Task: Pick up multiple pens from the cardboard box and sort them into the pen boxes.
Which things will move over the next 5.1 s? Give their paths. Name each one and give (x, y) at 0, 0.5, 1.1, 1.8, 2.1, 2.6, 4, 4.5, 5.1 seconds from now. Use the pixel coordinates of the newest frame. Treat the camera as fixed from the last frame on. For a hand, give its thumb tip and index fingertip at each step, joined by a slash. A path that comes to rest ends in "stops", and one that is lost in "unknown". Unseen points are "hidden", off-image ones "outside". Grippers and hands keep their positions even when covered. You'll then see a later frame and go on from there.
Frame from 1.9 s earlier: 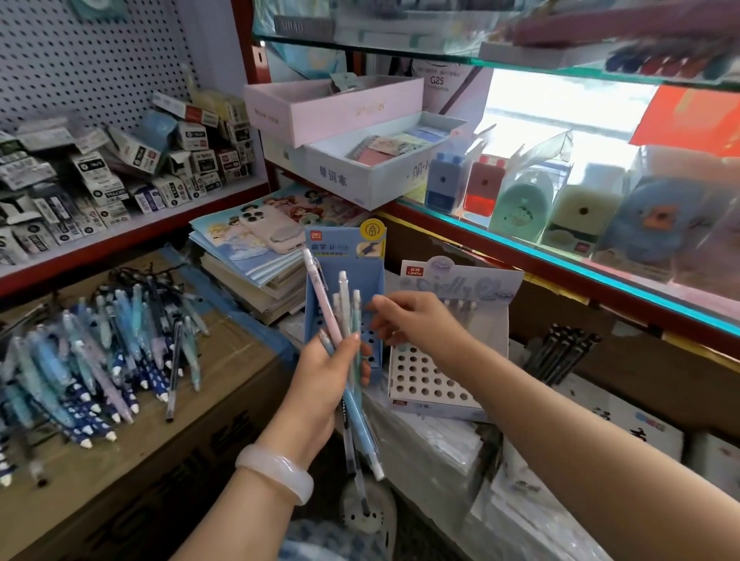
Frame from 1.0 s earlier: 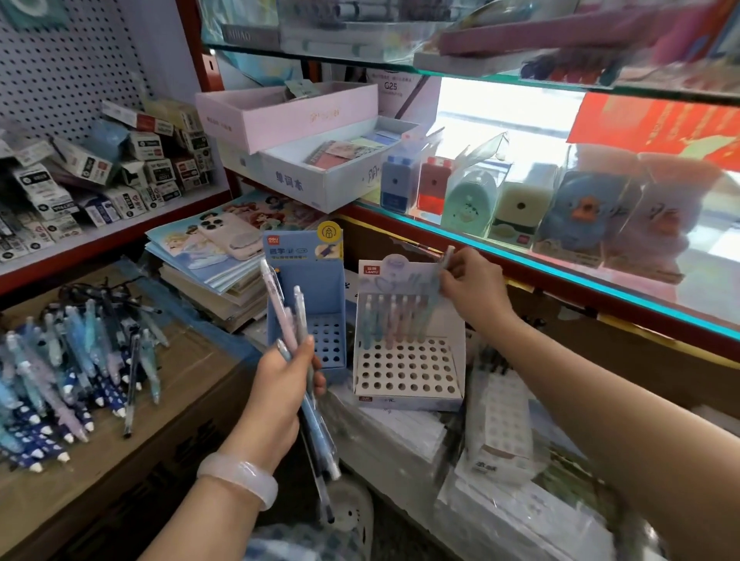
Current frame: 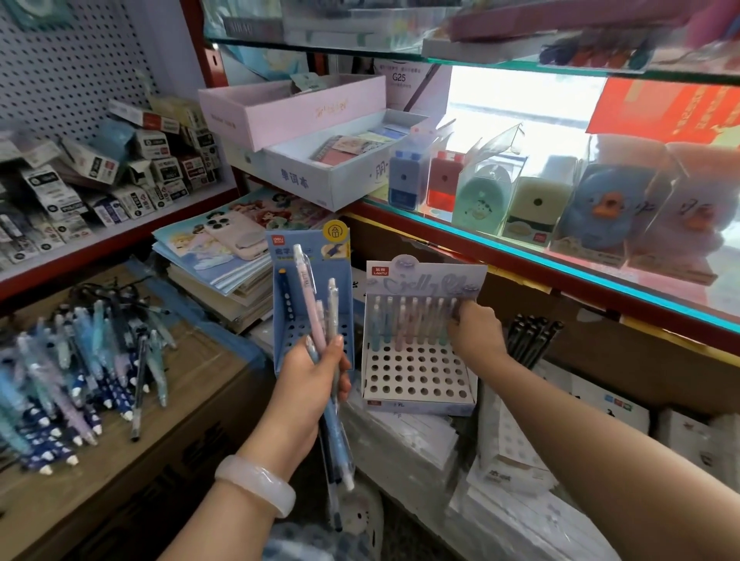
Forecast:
translucent white pen: (333, 315) (345, 323) (440, 309) (437, 323) hidden hidden hidden hidden hidden
pink pen: (310, 298) (326, 303) (323, 304) (325, 303) (342, 310) (357, 311) (426, 318) hidden hidden
pale pink pen: hidden hidden hidden hidden hidden hidden (302, 340) (330, 347) (410, 305)
light blue pen: (335, 434) (324, 439) (327, 442) (326, 440) (332, 452) (332, 457) (323, 442) (331, 446) (322, 448)
black gel pen: (331, 484) (326, 499) (327, 498) (322, 492) (322, 503) (321, 509) (324, 492) (334, 504) (324, 498)
left hand: (340, 335)/(345, 341) (351, 343)/(350, 348) (343, 332)/(344, 346) (345, 337)/(341, 352) (359, 342)/(353, 362) (366, 345)/(358, 366) (317, 338)/(325, 349) (340, 350)/(352, 354) (315, 350)/(329, 357)
right hand: (453, 315)/(450, 318) (344, 308)/(340, 318) (445, 299)/(441, 301) (429, 350)/(431, 356) (349, 280)/(343, 287) (361, 278)/(359, 286) (420, 320)/(416, 329) (340, 319)/(331, 329) (430, 276)/(427, 277)

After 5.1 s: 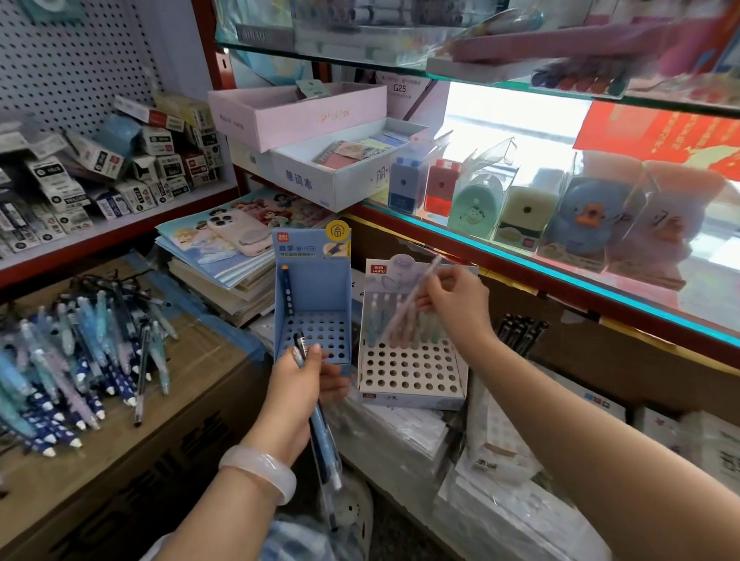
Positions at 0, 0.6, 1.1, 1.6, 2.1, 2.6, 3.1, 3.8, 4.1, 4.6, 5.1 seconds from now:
pale pink pen: (408, 301) (400, 322) (398, 334) stops
light blue pen: (321, 434) (321, 423) (316, 413) (300, 422) (330, 357) (334, 326) (385, 309) (386, 314) (385, 316) stops
black gel pen: (323, 480) (327, 467) (330, 460) (326, 451) (302, 462) (327, 454) (310, 470) (316, 461) stops
left hand: (316, 342)/(330, 348) (311, 332)/(325, 342) (300, 328)/(315, 335) (273, 325)/(282, 327) (288, 319)/(291, 338) (291, 331)/(292, 342) (301, 347)/(297, 353) (307, 342)/(305, 344) stops
right hand: (427, 276)/(423, 277) (405, 308)/(407, 312) (392, 345)/(395, 362) (287, 404)/(294, 376) (328, 359)/(321, 331) (369, 306)/(341, 312) (399, 293)/(391, 298) (391, 301)/(390, 310) (391, 300)/(390, 307) (386, 304)/(390, 314) (392, 300)/(386, 289)

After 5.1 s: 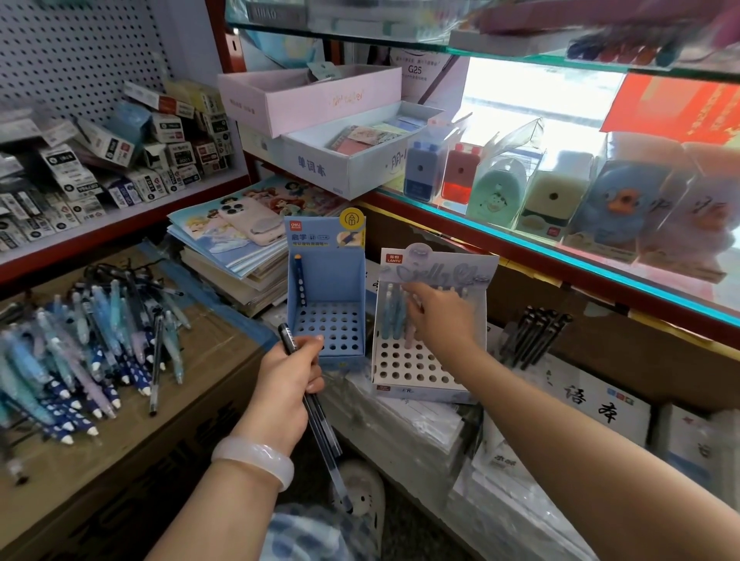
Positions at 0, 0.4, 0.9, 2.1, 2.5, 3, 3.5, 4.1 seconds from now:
black gel pen: (311, 391) (313, 393) (312, 388) (561, 310) (576, 341) (558, 347) hidden hidden
black gel pen: (328, 457) (332, 454) (338, 427) (454, 309) (440, 327) (435, 334) (472, 342) (552, 307)
left hand: (321, 337)/(318, 339) (308, 332)/(316, 335) (270, 318)/(296, 327) (472, 305)/(475, 316) (435, 337)/(447, 344) (432, 346)/(444, 350) (464, 354)/(480, 352) (438, 372)/(432, 338)
right hand: (409, 291)/(402, 280) (408, 297)/(399, 282) (307, 390)/(318, 407) (579, 267)/(582, 241) (586, 321)/(588, 303) (569, 331)/(567, 332) (496, 316)/(489, 294) (573, 261)/(577, 252)

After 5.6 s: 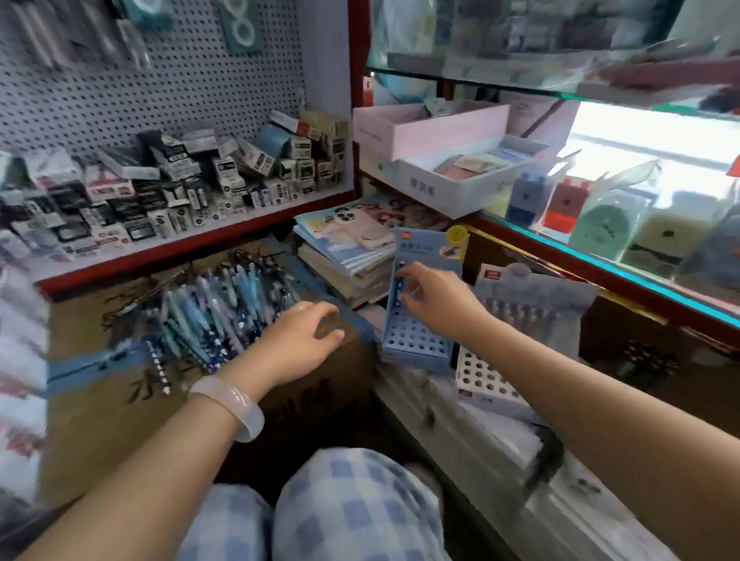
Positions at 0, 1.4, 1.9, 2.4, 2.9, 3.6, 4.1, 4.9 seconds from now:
black gel pen: hidden hidden hidden hidden (237, 243) (350, 258) (443, 255) (677, 367)
black gel pen: hidden hidden (145, 401) (134, 403) (204, 355) (287, 366) (318, 364) (520, 417)
teal pen: hidden hidden (152, 321) (143, 311) (219, 233) (324, 252) (349, 253) (563, 299)
teal pen: hidden hidden (163, 327) (149, 324) (228, 254) (330, 272) (354, 274) (561, 323)
bunch of navy dotted pencils: hidden (164, 365) (140, 371) (123, 389) (196, 334) (285, 348) (318, 347) (517, 398)
left hand: (346, 326)/(341, 303) (189, 336)/(166, 347) (162, 353)/(152, 355) (148, 347)/(147, 352) (232, 287)/(234, 287) (328, 307)/(325, 307) (356, 301)/(364, 306) (569, 348)/(575, 351)
right hand: (398, 290)/(398, 271) (256, 323)/(249, 312) (272, 322)/(265, 312) (270, 317)/(262, 307) (273, 276)/(263, 273) (360, 235)/(351, 244) (456, 222)/(474, 196) (687, 338)/(707, 308)

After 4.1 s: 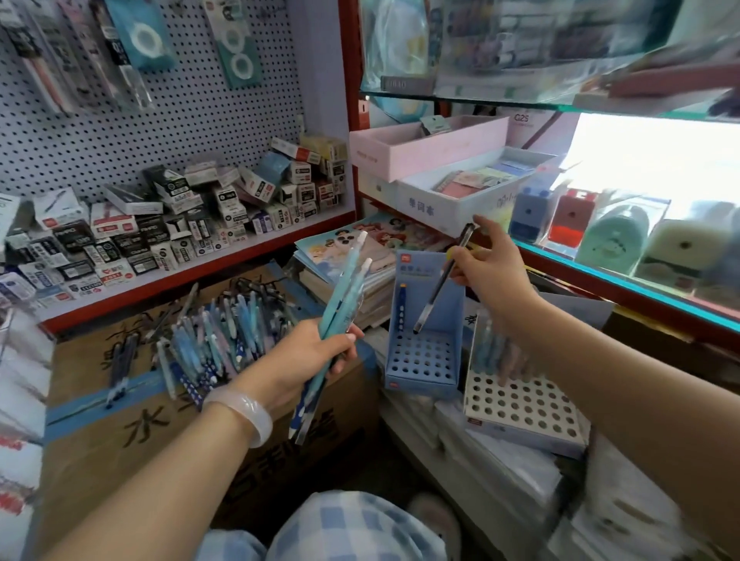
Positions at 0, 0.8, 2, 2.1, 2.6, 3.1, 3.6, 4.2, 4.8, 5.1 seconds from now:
black gel pen: (443, 279) (709, 394) (662, 406) (658, 406) hidden hidden hidden hidden hidden hidden
black gel pen: (314, 403) (535, 457) (526, 459) (526, 463) (534, 428) (651, 352) (692, 404) (684, 413) hidden hidden
teal pen: (343, 283) (588, 327) (566, 340) (566, 338) (552, 328) (515, 323) (525, 332) (514, 336) (547, 357) (562, 336)
teal pen: (349, 304) (574, 350) (556, 360) (557, 355) (545, 346) (507, 342) (514, 350) (504, 354) (519, 375) (514, 362)
teal pen: hidden hidden hidden hidden (545, 386) (510, 370) (519, 374) (511, 372) hidden hidden
bunch of navy dotted pencils: (314, 384) (531, 435) (520, 440) (520, 442) (520, 445) (482, 430) (485, 442) (480, 445) (475, 438) (468, 436)
left hand: (353, 334)/(362, 337) (584, 377)/(591, 380) (564, 392)/(573, 392) (566, 391)/(575, 391) (564, 378)/(576, 384) (529, 372)/(525, 377) (533, 378)/(530, 387) (524, 380)/(517, 390) (533, 394)/(530, 397) (525, 389)/(523, 390)
right hand: (454, 245)/(472, 216) (717, 361)/(737, 327) (668, 394)/(667, 392) (665, 387)/(663, 390) (562, 371)/(547, 375) (677, 309)/(674, 302) (697, 374)/(708, 367) (685, 398)/(695, 400) (565, 306)/(559, 310) (583, 286)/(574, 297)

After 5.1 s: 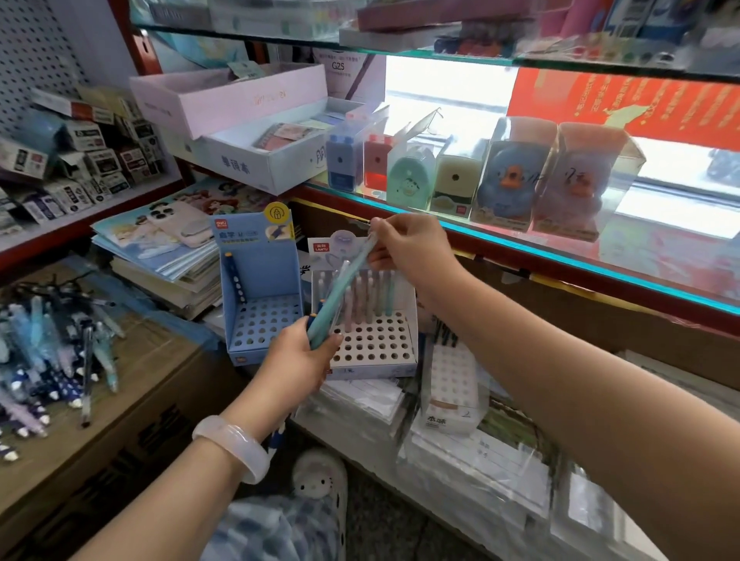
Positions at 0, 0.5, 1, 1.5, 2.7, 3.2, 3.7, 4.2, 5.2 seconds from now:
teal pen: (351, 272) (409, 275) (406, 287) (404, 289) hidden (403, 289) hidden hidden hidden
teal pen: (328, 307) (320, 305) (319, 307) (317, 311) (312, 307) (394, 267) (394, 289) (393, 296) (392, 295)
teal pen: hidden hidden hidden hidden hidden (313, 347) (304, 337) (305, 329) (381, 273)
bunch of navy dotted pencils: (293, 387) (294, 384) (292, 385) (291, 388) (288, 391) (290, 410) (291, 386) (289, 382) (286, 364)
left hand: (341, 328)/(339, 330) (333, 325)/(331, 330) (332, 329)/(329, 336) (330, 333)/(327, 336) (330, 332)/(330, 333) (322, 336)/(327, 352) (304, 329)/(318, 329) (302, 324)/(316, 319) (298, 305)/(312, 302)
right hand: (372, 222)/(368, 234) (418, 242)/(422, 240) (406, 255)/(407, 261) (409, 256)/(408, 258) (323, 281)/(314, 283) (408, 230)/(410, 231) (396, 266)/(397, 264) (393, 282)/(395, 286) (392, 244)/(390, 244)

